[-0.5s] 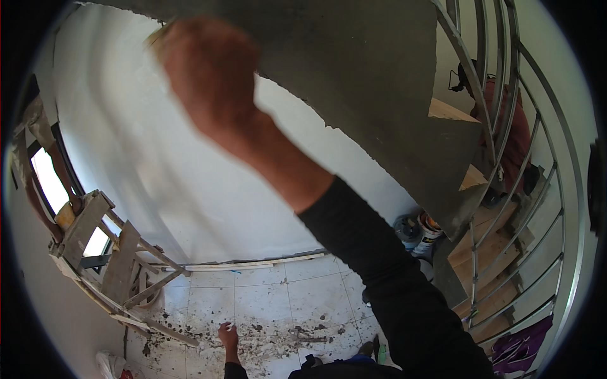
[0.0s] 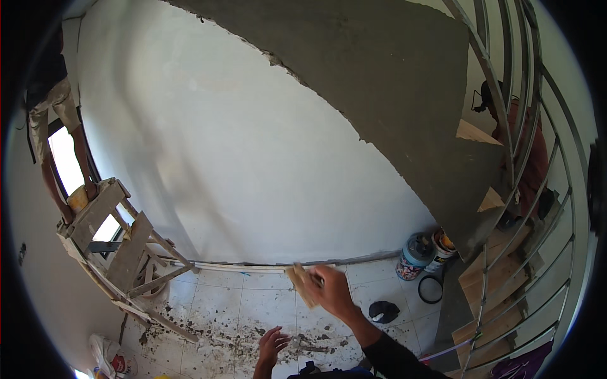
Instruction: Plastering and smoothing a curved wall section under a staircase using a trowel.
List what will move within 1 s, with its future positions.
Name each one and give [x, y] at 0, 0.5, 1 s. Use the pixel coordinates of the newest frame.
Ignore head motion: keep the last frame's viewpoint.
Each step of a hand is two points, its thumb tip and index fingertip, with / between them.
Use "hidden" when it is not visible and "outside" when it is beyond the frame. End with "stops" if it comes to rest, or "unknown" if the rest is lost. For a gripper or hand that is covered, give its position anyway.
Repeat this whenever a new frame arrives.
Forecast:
small tan wooden plastering float: [303, 284] [342, 346] [323, 339]
left hand: [278, 335]/[278, 329] [338, 343]/[343, 337] [315, 341]/[316, 340]
right hand: [305, 280]/[310, 277] [341, 343]/[346, 339] outside

